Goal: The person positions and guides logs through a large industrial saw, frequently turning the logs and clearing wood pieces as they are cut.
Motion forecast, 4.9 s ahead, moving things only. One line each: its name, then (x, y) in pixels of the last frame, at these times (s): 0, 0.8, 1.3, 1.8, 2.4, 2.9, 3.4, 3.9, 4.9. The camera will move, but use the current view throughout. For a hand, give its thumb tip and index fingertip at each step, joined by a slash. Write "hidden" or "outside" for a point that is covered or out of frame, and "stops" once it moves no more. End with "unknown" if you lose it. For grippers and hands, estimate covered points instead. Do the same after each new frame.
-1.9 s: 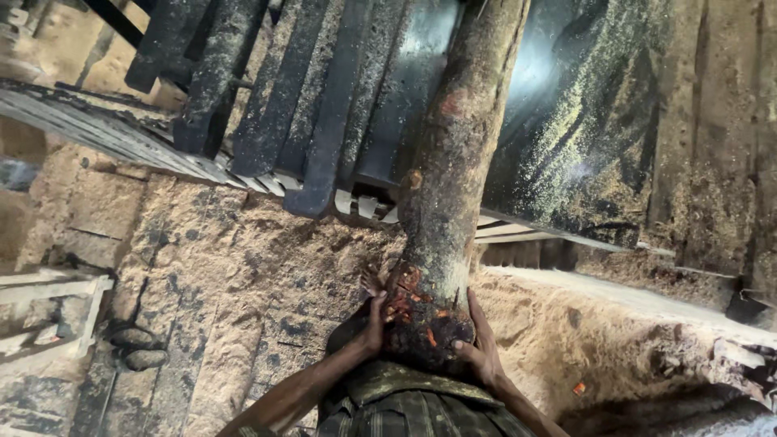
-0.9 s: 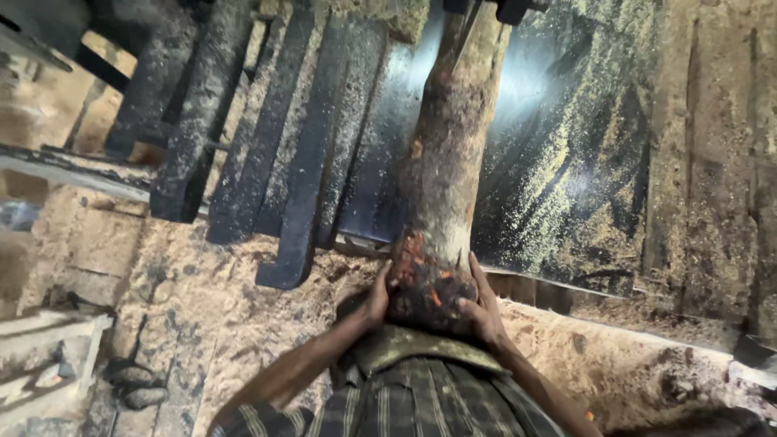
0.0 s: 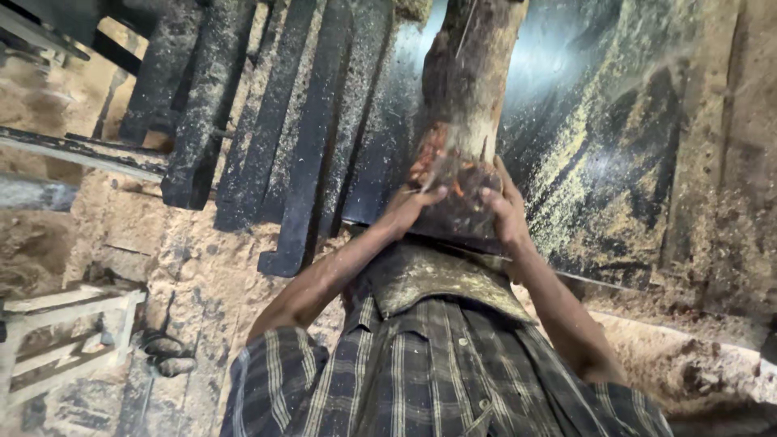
long bark-covered log: (465, 115) (470, 53) (478, 31) (519, 20) (519, 20) (497, 198) (443, 301) outside (397, 394)
left hand: (444, 191)/(436, 181) (399, 201)/(388, 188) (396, 187)/(380, 170) (402, 179)/(381, 155) (428, 207)/(407, 182) (452, 263)/(450, 249) (357, 380)/(385, 367) outside outside
right hand: (483, 197)/(500, 162) (501, 78)/(498, 62) (519, 4)/(511, 3) (560, 150)/(585, 133) (601, 277)/(597, 269) (531, 305)/(509, 285) outside/(429, 401) outside outside

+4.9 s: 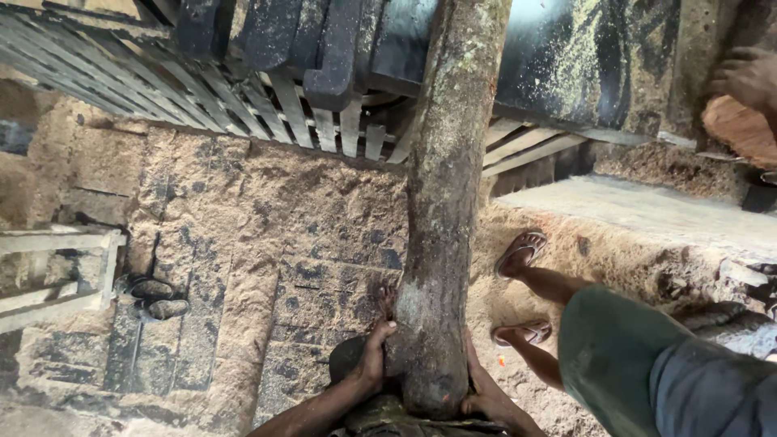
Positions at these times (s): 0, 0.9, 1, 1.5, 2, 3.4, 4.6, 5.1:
long bark-covered log: (447, 200) (448, 105) (449, 97) (464, 57) (472, 10) outside outside (559, 20)
dark metal saw fence bar: (338, 51) (338, 51) (338, 51) (338, 51) (338, 51) (325, 22) (404, 36) (414, 24)
left hand: (390, 325)/(402, 323) (392, 246)/(401, 251) (394, 239)/(402, 245) (412, 199)/(423, 204) (421, 156)/(435, 163) (329, 59)/(265, 22) (301, 97)/(318, 98) (437, 110)/(456, 119)
right hand: (459, 409)/(467, 331) (471, 306)/(474, 259) (475, 298)/(476, 255) (491, 256)/(489, 225) (502, 201)/(496, 175) outside (376, 28)/outside (541, 52)/(583, 10)

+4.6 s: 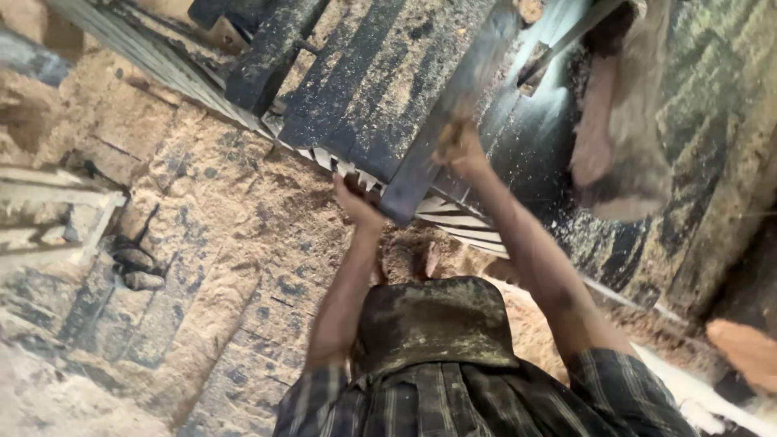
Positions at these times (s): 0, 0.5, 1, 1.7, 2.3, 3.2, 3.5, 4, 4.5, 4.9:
long bark-covered log: (625, 115) (601, 206) (535, 247) (430, 358) (440, 356) (464, 200) (479, 152) (517, 81) (547, 31) (546, 24)
dark metal saw fence bar: (449, 112) (430, 78) stops
left hand: (336, 177)/(351, 173) (461, 215)/(476, 225) (471, 261)/(481, 265) (339, 432)/(359, 432) (345, 419)/(353, 427) (379, 350)/(383, 284) (411, 332)/(417, 266) (459, 249)/(452, 179) (498, 155)/(486, 81) (508, 78)/(471, 17)
right hand: (428, 146)/(447, 105) (576, 226)/(625, 194) (518, 299)/(496, 277) outside outside (429, 313)/(416, 302) (443, 313)/(444, 272) (474, 253)/(480, 210) (509, 164)/(506, 135) (531, 107)/(561, 95)

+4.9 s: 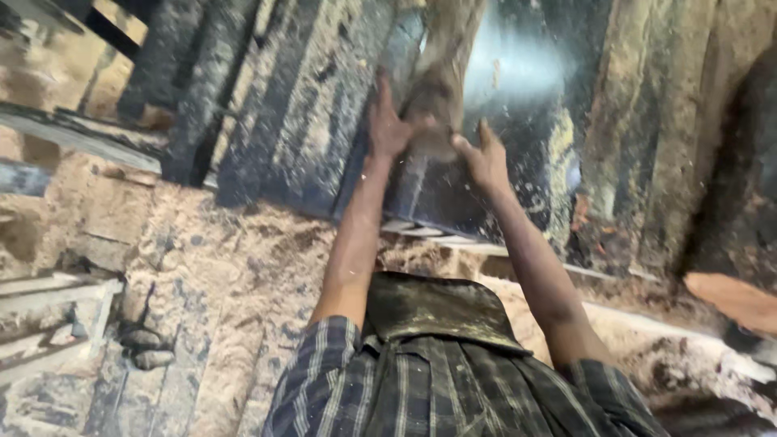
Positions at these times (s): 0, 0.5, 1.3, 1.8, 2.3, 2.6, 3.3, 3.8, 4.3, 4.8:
narrow bark offcut slab: (617, 134) (583, 169) (450, 280) (385, 278) (381, 232) (382, 217) (393, 160) (410, 85) (422, 67) (429, 81)
left hand: (428, 122)/(380, 78) (428, 241)/(403, 211) outside outside outside/(346, 404) (342, 424)/(337, 384) (372, 281)/(363, 260) (405, 168)/(399, 166) (404, 168)/(418, 167) (437, 223)/(432, 202)
right hand: (456, 144)/(486, 122) (530, 223)/(585, 196) (388, 389)/(439, 356) (348, 382)/(389, 330) (358, 331)/(390, 277) (358, 338)/(388, 279) (387, 282)/(385, 268) (415, 152)/(407, 159) (404, 156)/(419, 150) (436, 224)/(456, 221)

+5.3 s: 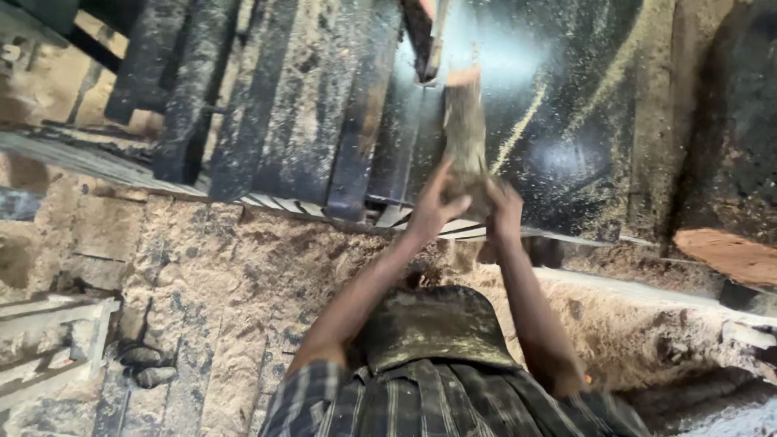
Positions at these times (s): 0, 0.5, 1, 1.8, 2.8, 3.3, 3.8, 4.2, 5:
short wood piece: (466, 140) (512, 127) hidden hidden hidden hidden hidden hidden hidden
left hand: (466, 204)/(446, 168) (495, 188)/(494, 177) (546, 236)/(543, 193) (661, 250)/(687, 206) (494, 293)/(503, 270) (477, 288)/(487, 267) (472, 288)/(481, 264) (501, 264)/(512, 246) (733, 283)/(775, 236)
right hand: (491, 188)/(485, 182) (526, 258)/(517, 248) (573, 310)/(566, 304) (686, 293)/(705, 287) (506, 301)/(496, 301) (484, 300)/(476, 301) (485, 300)/(476, 305) (518, 282)/(501, 285) outside/(736, 251)

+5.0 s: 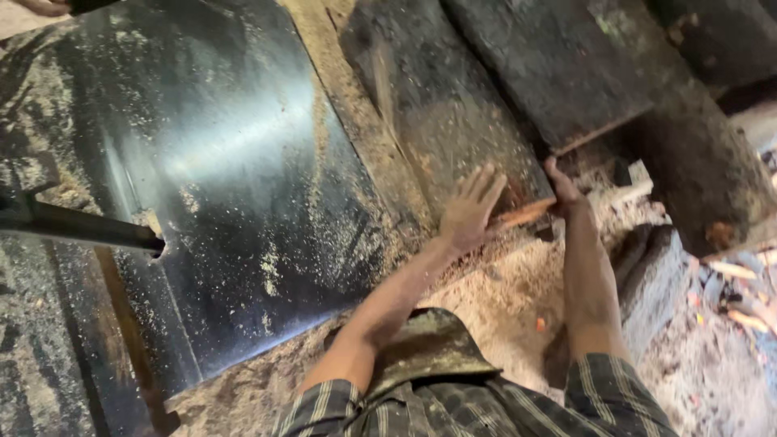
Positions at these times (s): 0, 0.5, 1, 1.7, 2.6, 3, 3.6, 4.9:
wide dark half-log with orange end: (443, 109) (402, 125) (261, 231) (217, 331) (273, 363) outside outside (147, 416)
left hand: (512, 225)/(503, 174) (474, 250)/(455, 218) (329, 264)/(282, 242) (279, 376)/(274, 347) (303, 365)/(332, 354) outside outside outside/(298, 426)
right hand: (549, 154)/(533, 168) (499, 187)/(516, 167) (378, 200)/(390, 163) (393, 302)/(390, 278) (420, 335)/(411, 325) outside/(428, 428) outside (325, 432)/(346, 374)

